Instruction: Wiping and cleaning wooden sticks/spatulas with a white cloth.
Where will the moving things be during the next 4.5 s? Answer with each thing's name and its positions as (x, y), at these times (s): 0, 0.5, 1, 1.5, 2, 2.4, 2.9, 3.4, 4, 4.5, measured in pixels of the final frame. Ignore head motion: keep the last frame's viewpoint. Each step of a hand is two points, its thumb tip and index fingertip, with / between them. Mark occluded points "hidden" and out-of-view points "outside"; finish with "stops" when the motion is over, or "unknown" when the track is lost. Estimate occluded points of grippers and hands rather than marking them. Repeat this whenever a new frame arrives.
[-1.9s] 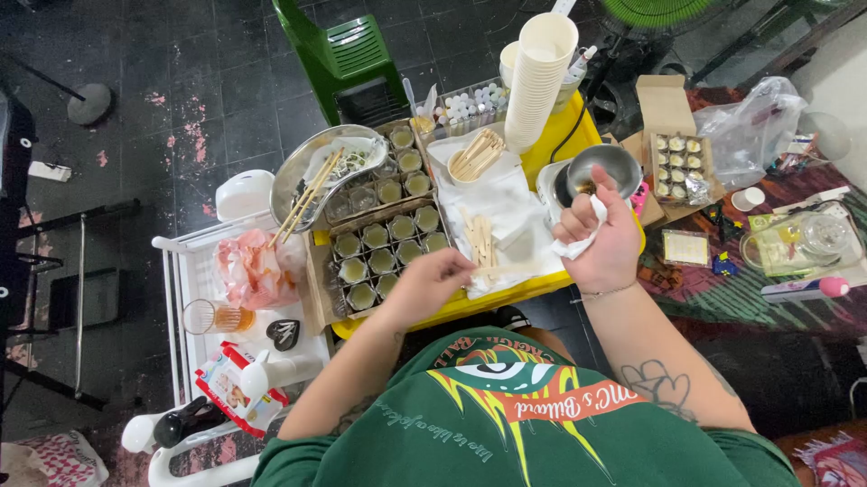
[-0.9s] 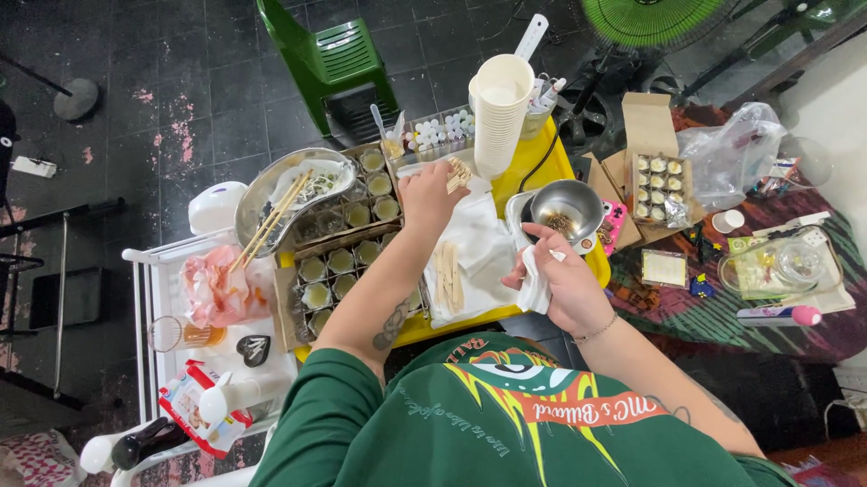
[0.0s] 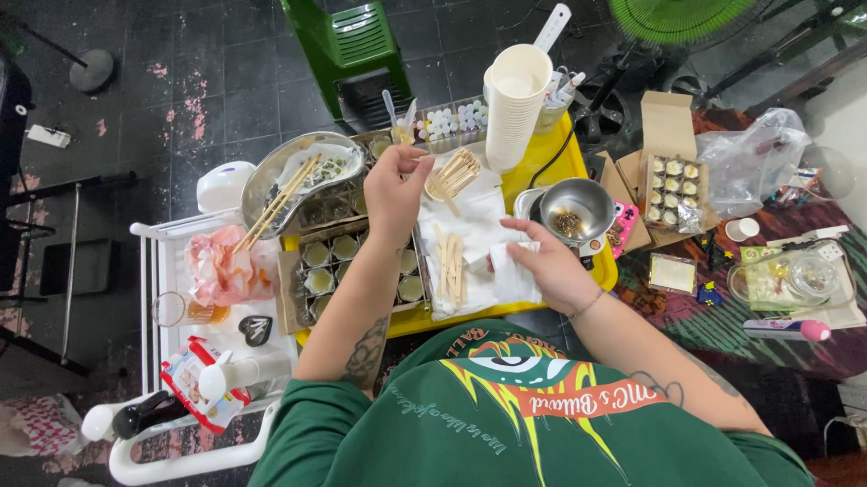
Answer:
white cloth: (513, 271) (492, 283) (510, 275) (499, 291) (483, 316) (519, 312) (501, 296) (499, 305) (495, 306) (506, 304)
flat wooden stick: (444, 193) (477, 250) (495, 283) (503, 263) (461, 276) (441, 260) (455, 293) (446, 294) stops
left hand: (431, 159)/(423, 153) (471, 238)/(466, 233) (483, 292)/(480, 282) (480, 304)/(468, 270) (447, 246)/(447, 245) (425, 223)/(425, 231) (440, 252)/(437, 260) (424, 252)/(420, 261) (425, 257)/(418, 265) (427, 272)/(433, 265)
right hand: (510, 247)/(498, 225) (489, 236)/(465, 239) (510, 227)/(499, 205) (534, 237)/(482, 230) (507, 259)/(448, 261) (498, 278)/(490, 259) (463, 291)/(468, 292) (458, 300)/(460, 280) (455, 301)/(457, 299) (468, 301)/(466, 297)

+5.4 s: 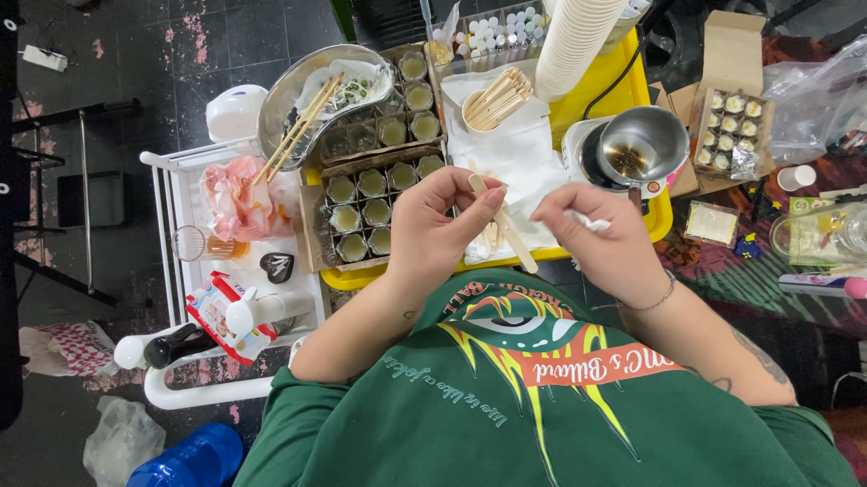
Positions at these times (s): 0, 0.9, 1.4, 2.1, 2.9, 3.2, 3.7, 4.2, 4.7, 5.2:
white cloth: (591, 223) (574, 255) (576, 249) (568, 266) (572, 254) (579, 247) (583, 246) (565, 246) (570, 254) (572, 244)
flat wooden stick: (503, 223) (505, 230) (510, 236) (506, 229) (505, 230) (505, 231) (507, 233) (518, 231) (520, 230) (511, 221)
left hand: (496, 195)/(495, 192) (500, 199)/(501, 197) (509, 208)/(510, 206) (506, 198)/(506, 201) (501, 207)/(500, 202) (498, 209)/(495, 204) (497, 209)/(498, 204) (504, 215)/(503, 216) (504, 217)/(505, 214) (503, 221)/(514, 206)
right hand: (549, 218)/(541, 221) (530, 253)/(525, 246) (531, 242)/(533, 236) (525, 250)/(531, 243) (529, 251)/(529, 245) (537, 244)/(534, 242) (560, 218)/(562, 243) (538, 225)/(536, 232) (543, 221)/(546, 229) (528, 256)/(532, 251)

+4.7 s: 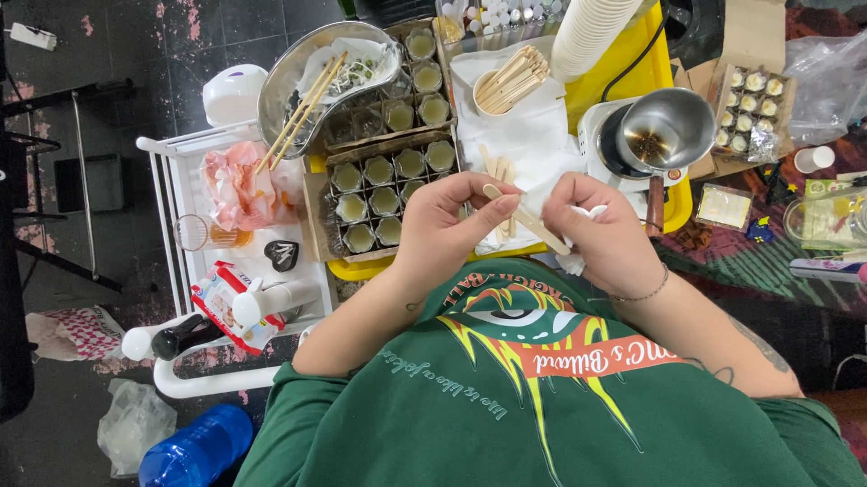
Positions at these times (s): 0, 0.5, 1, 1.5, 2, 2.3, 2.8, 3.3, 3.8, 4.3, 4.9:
flat wooden stick: (526, 219) (516, 210) (515, 213) (520, 219) (527, 222) (525, 222) (510, 210) stops
right hand: (550, 209)/(553, 218) (534, 246)/(538, 240) (534, 232)/(535, 222) (535, 223)/(531, 225) (545, 215)/(533, 220) (541, 228)/(519, 240) (531, 231)/(531, 223) (535, 223)/(535, 218) (542, 219)/(536, 216) (532, 227)/(536, 220) (538, 215)/(541, 212)

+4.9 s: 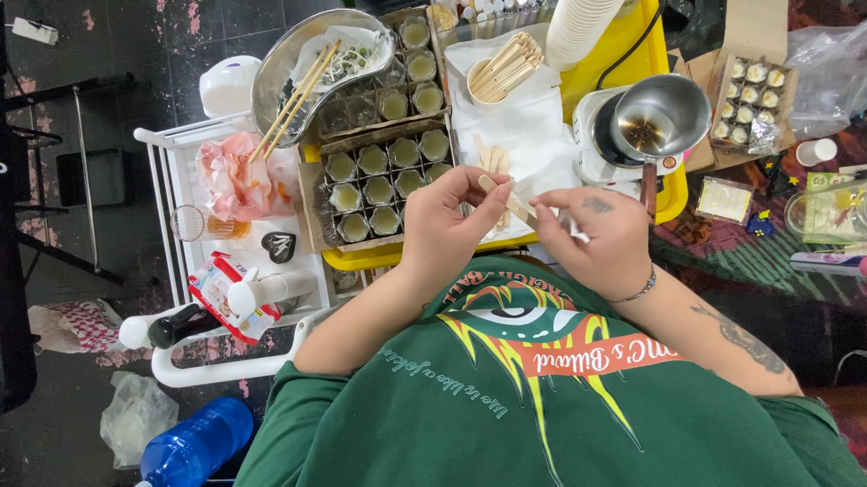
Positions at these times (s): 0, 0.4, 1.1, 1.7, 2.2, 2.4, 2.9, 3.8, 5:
white cloth: (574, 231) (575, 215) (599, 221) (594, 227) (583, 236) (586, 238) (585, 222) (556, 185) (557, 230)
flat wooden stick: (513, 204) (516, 207) (497, 192) hidden hidden hidden hidden hidden hidden
flat wooden stick: hidden hidden hidden hidden hidden hidden (457, 89) (554, 222) (525, 174)
left hand: (503, 190)/(502, 187) (508, 195)/(509, 188) (501, 182)/(501, 163) (477, 115)/(474, 109) (499, 85)/(493, 82) (493, 78)/(484, 84) (433, 57)/(429, 62) (528, 152)/(530, 141) (505, 133)/(504, 130)
right hand: (537, 209)/(541, 206) (537, 208)/(529, 213) (580, 183)/(578, 186) (592, 188)/(569, 175) (582, 201)/(556, 190) (584, 199)/(556, 189) (576, 201)/(559, 173) (552, 135)/(516, 138) (592, 151)/(506, 178)

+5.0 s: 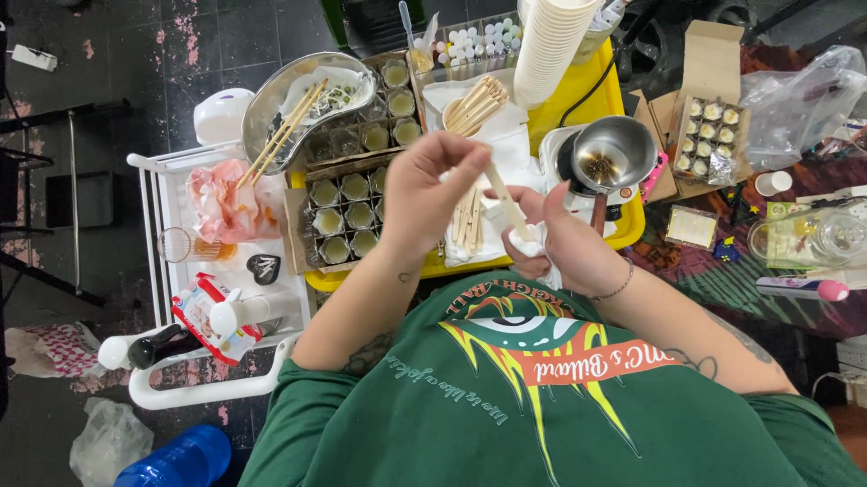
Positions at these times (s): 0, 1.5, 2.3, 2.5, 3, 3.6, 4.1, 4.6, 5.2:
white cloth: (534, 250) (569, 244) (570, 246) (569, 241) (525, 227) (547, 200) (555, 210) (537, 244) (553, 222)
flat wooden stick: hidden hidden (459, 106) (448, 101) (501, 192) (532, 221) (566, 171) (524, 207) (507, 211)
left hand: (486, 160)/(485, 158) (483, 112)/(483, 82) (448, 91)/(446, 93) (437, 84)/(431, 88) (488, 165)/(483, 164) (503, 208)/(500, 174) (531, 239)/(527, 230) (519, 185)/(521, 178) (498, 173)/(495, 168)
right hand: (564, 178)/(487, 202) (560, 222)/(551, 188) (562, 223)/(552, 191) (561, 222)/(550, 187) (526, 163)/(491, 185) (551, 155)/(533, 134) (626, 134)/(543, 132) (573, 167)/(492, 182) (508, 226)/(513, 216)

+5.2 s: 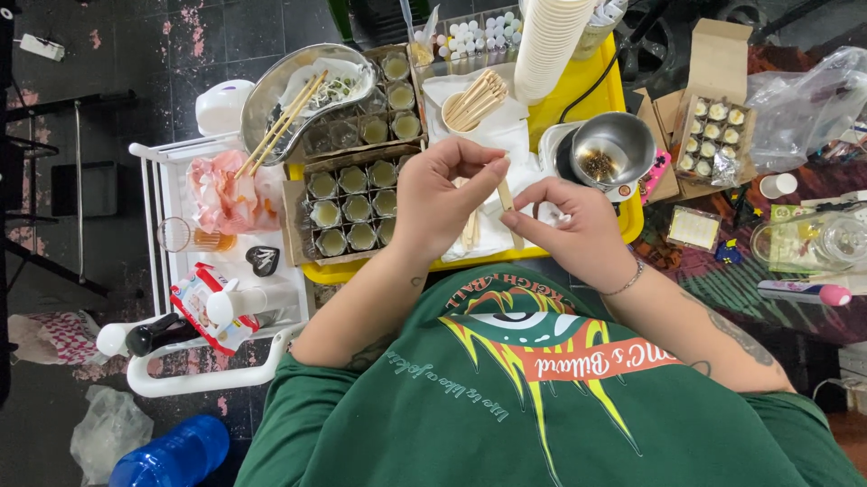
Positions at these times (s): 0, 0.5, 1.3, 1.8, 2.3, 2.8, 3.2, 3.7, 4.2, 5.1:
white cloth: (555, 219) (566, 230) (565, 222) (583, 215) (574, 228) (581, 232) (581, 229) (539, 237) (555, 234) (570, 228)
flat wooden stick: (509, 207) (506, 217) (512, 216) (484, 203) hidden hidden hidden hidden hidden hidden
flat wooden stick: hidden hidden hidden hidden hidden hidden (479, 94) (522, 197) (552, 190) (577, 193)
left hand: (501, 169)/(498, 163) (493, 163)/(493, 161) (499, 180)/(501, 171) (487, 170)/(483, 162) (478, 147)/(470, 138) (483, 112)/(497, 96) (466, 89)/(467, 90) (508, 154)/(503, 145) (532, 199)/(542, 176) (537, 229)/(538, 158)
right hand: (510, 222)/(515, 212) (525, 203)/(532, 203) (523, 219)/(522, 212) (544, 206)/(548, 202) (565, 215)/(563, 172) (573, 217)/(570, 177) (572, 210)/(565, 172) (541, 174)/(510, 175) (554, 164)/(543, 207) (640, 158)/(550, 163)

